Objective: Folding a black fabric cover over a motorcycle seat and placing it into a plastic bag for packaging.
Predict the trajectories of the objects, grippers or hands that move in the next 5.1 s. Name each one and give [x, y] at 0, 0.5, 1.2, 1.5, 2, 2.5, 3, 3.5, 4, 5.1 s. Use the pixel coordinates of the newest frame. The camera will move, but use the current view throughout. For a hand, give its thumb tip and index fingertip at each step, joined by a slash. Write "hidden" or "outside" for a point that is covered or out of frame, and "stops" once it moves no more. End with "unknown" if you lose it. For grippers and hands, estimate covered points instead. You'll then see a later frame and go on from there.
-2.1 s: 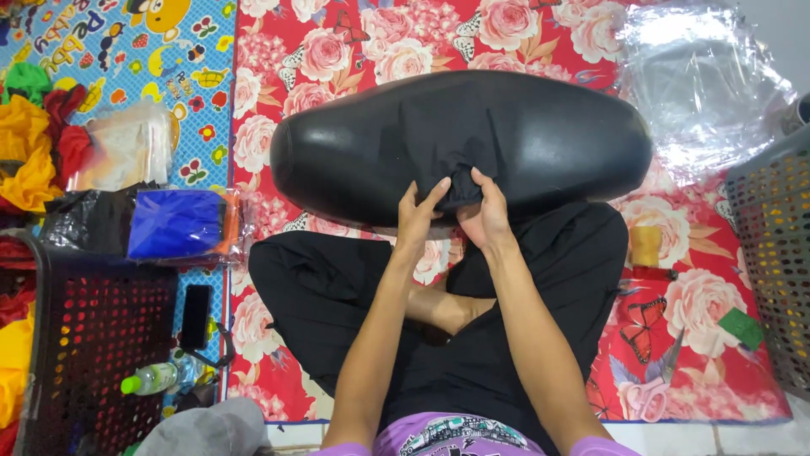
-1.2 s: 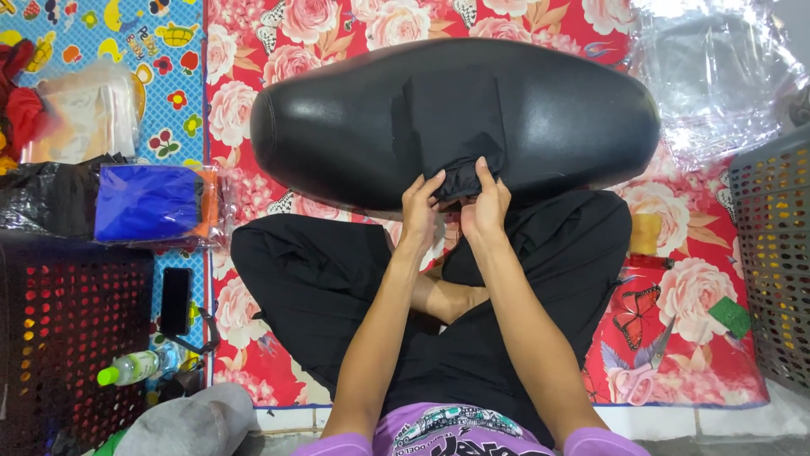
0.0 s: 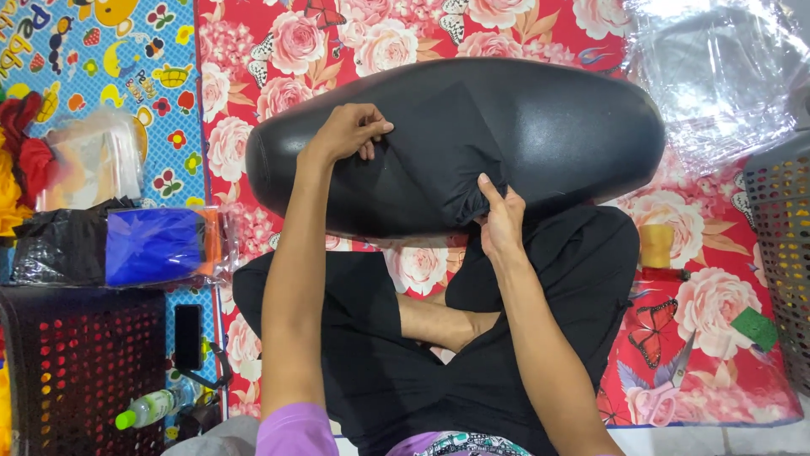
folded black fabric cover: [447, 148] [448, 149] [450, 158] [450, 163] [452, 158] [442, 150] [441, 148] [442, 151] [460, 158] [470, 135]
left hand: [386, 125]/[382, 132] [458, 148]/[474, 125] [459, 144]/[472, 108] [460, 144]/[473, 108] [460, 142]/[472, 106] [492, 185]/[514, 157] [483, 184]/[504, 155] [474, 179]/[493, 141] [469, 140]/[473, 98] [405, 193]/[384, 164]
right hand: [482, 177]/[480, 176] [478, 174]/[475, 177] [481, 180]/[475, 177] [489, 178]/[477, 180] [473, 199]/[481, 193] [473, 196]/[483, 192] [468, 199]/[481, 191] [472, 201]/[480, 197] [476, 200]/[484, 198] [638, 148]/[652, 147]

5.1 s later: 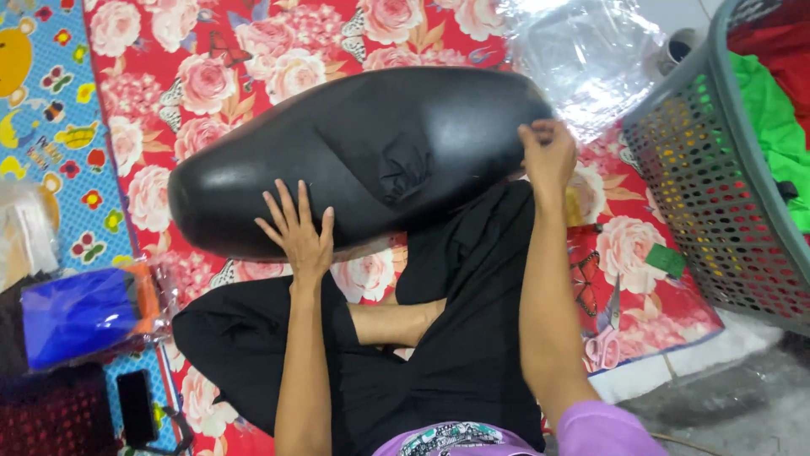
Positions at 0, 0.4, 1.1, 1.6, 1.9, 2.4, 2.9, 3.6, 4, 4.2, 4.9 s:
clear plastic bag: hidden hidden [575, 35] [416, 68] [300, 148] [276, 198] [271, 198] [300, 198] [308, 199] [282, 208] [240, 204]
left hand: [330, 209]/[303, 184] [334, 209]/[307, 183] [340, 210]/[309, 183] [332, 204]/[303, 184] [281, 210]/[292, 183] [255, 214]/[271, 198] [251, 211]/[268, 207] [252, 219]/[236, 204] [255, 225]/[228, 223] [314, 254]/[266, 233] [268, 230]/[244, 214]
right hand: [523, 132]/[534, 130] [553, 95]/[564, 92] [559, 45]/[566, 47] [383, 111]/[368, 69] [279, 207]/[268, 199] [346, 211]/[349, 203] [340, 226]/[331, 245] [353, 220]/[359, 216] [319, 208]/[329, 201] [284, 217]/[296, 208] [283, 240]/[234, 249]

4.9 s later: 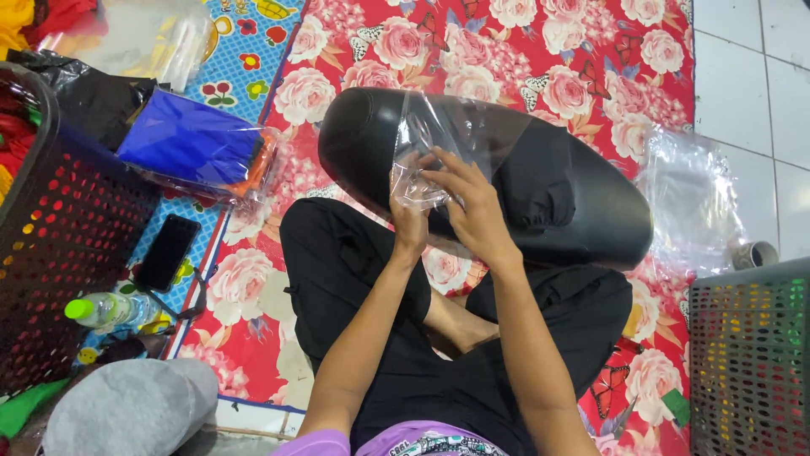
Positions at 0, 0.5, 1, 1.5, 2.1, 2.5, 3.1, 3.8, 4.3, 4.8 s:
clear plastic bag: [437, 146] [425, 153] [415, 154] [412, 144] [411, 137] [408, 133] [412, 129] [449, 136] [470, 149] [470, 149]
left hand: [427, 179]/[416, 155] [398, 176]/[398, 152] [393, 175]/[389, 152] [402, 172]/[405, 153] [406, 173]/[420, 160] [420, 169]/[435, 169] [422, 170]/[435, 172] [427, 181]/[422, 183] [508, 213]/[497, 214] [556, 204]/[521, 212]
right hand: [452, 193]/[422, 174] [423, 208]/[441, 142] [416, 128]/[424, 109] [397, 96]/[410, 80] [405, 77]/[408, 78] [392, 81]/[394, 77] [402, 93]/[403, 72] [561, 211]/[585, 214] [567, 214]/[564, 214] [574, 221]/[562, 224]

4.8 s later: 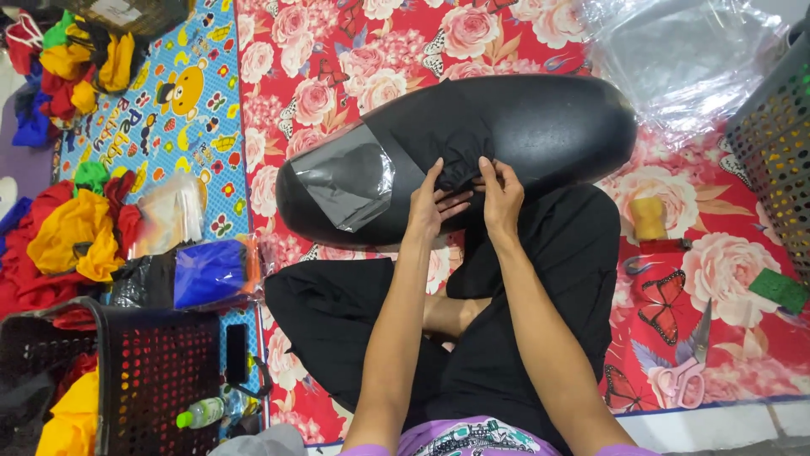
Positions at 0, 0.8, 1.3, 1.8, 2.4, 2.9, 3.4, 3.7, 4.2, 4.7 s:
folded black fabric cover: [437, 137] [427, 183] [394, 210] [455, 144] [453, 148] [427, 173] [414, 190] [414, 184] [389, 189] [388, 192]
clear plastic bag: [346, 177] [346, 177] [346, 177] [320, 174] [325, 170] [327, 158] [330, 160] [330, 158] [327, 154] [326, 150]
left hand: [440, 161]/[444, 178] [336, 200]/[379, 201] [355, 228]/[351, 219] [346, 222]/[332, 204] [346, 208]/[347, 193] [330, 177]/[324, 168] [330, 176]/[328, 163] [340, 187]/[337, 157] [341, 191]/[336, 153] [332, 189]/[335, 145]
right hand: [480, 160]/[487, 164] [465, 199]/[470, 175] [427, 219]/[424, 203] [476, 174]/[493, 160] [475, 172]/[490, 164] [454, 187]/[462, 178] [446, 200]/[445, 189] [448, 195]/[448, 185] [422, 199]/[408, 191] [423, 207]/[405, 194]

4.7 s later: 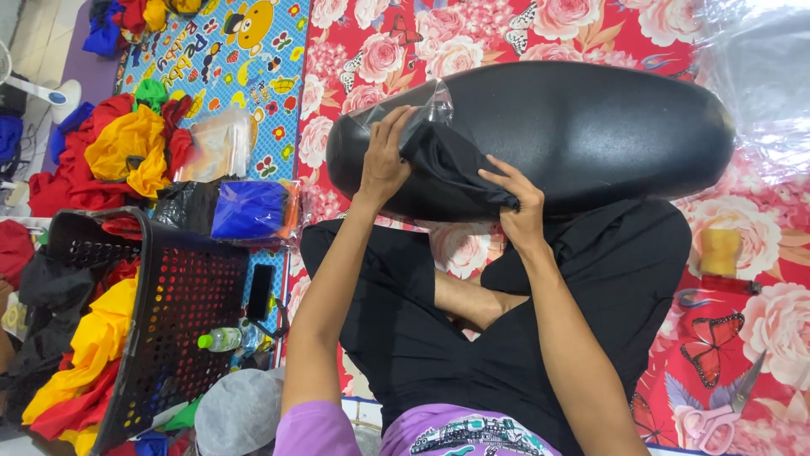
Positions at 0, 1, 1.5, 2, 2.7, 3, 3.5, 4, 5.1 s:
folded black fabric cover: [459, 165] [477, 156] [483, 163] [486, 168] [484, 166] [486, 166] [478, 165] [478, 162] [482, 168]
clear plastic bag: [405, 111] [406, 117] [413, 115] [420, 125] [428, 122] [425, 123] [421, 116] [425, 109] [431, 121]
left hand: [402, 153]/[415, 107] [420, 157]/[446, 122] [426, 156]/[451, 122] [437, 162]/[468, 130] [426, 174]/[451, 129] [432, 186]/[451, 128] [433, 149]/[436, 130] [441, 133]/[446, 112] [446, 160]/[447, 153]
right hand: [494, 186]/[479, 169] [506, 184]/[509, 173] [499, 181]/[506, 172] [492, 178]/[507, 170] [495, 185]/[507, 176] [495, 184]/[506, 175] [501, 185]/[505, 174] [497, 189]/[498, 181] [498, 185]/[508, 175]

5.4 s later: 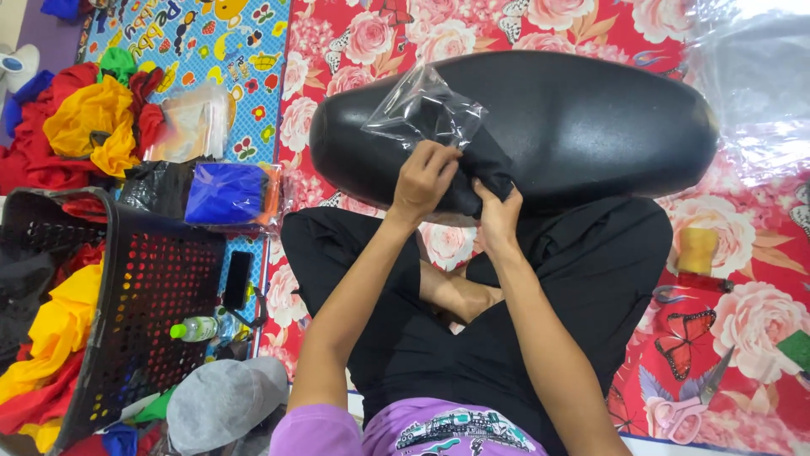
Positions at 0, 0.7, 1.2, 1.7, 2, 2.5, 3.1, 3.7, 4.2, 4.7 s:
folded black fabric cover: [466, 149] [473, 155] [465, 162] [464, 158] [465, 152] [470, 156] [440, 165] [441, 164] [431, 162] [429, 156]
clear plastic bag: [425, 111] [424, 112] [414, 125] [420, 128] [421, 119] [433, 125] [406, 135] [422, 126] [414, 132] [413, 124]
left hand: [449, 153]/[455, 151] [427, 156]/[432, 158] [431, 177]/[429, 176] [429, 182]/[410, 173] [425, 169]/[423, 167] [439, 187]/[437, 182] [447, 188]/[445, 192] [443, 185]/[440, 187] [440, 189]/[437, 194] [437, 190]/[436, 191]
right hand: [473, 177]/[484, 172] [486, 178]/[499, 168] [484, 181]/[497, 174] [477, 177]/[495, 170] [482, 177]/[499, 171] [480, 175]/[498, 169] [455, 183]/[469, 178] [480, 168]/[489, 167] [439, 180]/[434, 154] [419, 167]/[426, 131]

